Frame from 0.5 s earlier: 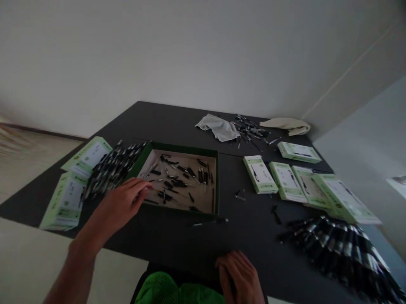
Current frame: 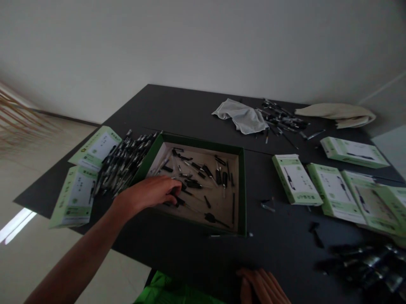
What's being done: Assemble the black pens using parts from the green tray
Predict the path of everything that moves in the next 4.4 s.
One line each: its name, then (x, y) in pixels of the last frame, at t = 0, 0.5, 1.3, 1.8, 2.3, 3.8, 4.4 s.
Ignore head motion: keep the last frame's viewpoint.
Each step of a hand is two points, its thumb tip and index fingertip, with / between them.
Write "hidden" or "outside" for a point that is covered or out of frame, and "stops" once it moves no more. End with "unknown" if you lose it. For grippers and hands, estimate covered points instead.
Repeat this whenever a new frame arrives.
black pen part: (177, 201) (179, 198) hidden hidden hidden (187, 193) (186, 196)
left hand: (174, 199)/(176, 198) (178, 192)/(179, 195) (194, 195)/(196, 195) (205, 200)/(199, 203) (204, 199)/(201, 201) (201, 200)/(198, 195) (202, 201)/(193, 205)

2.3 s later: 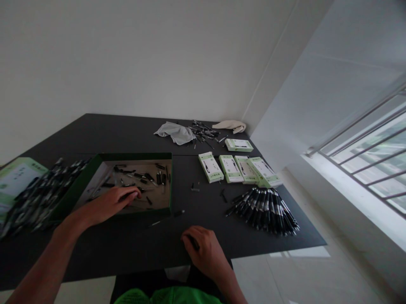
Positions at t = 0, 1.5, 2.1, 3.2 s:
black pen part: hidden (128, 198) (126, 200) (114, 206)
left hand: (138, 194)/(141, 200) (139, 198)/(141, 198) (138, 198)/(135, 206) (137, 179)/(151, 173)
right hand: (185, 238)/(181, 242) (184, 237)/(181, 241) (184, 237)/(180, 242) outside

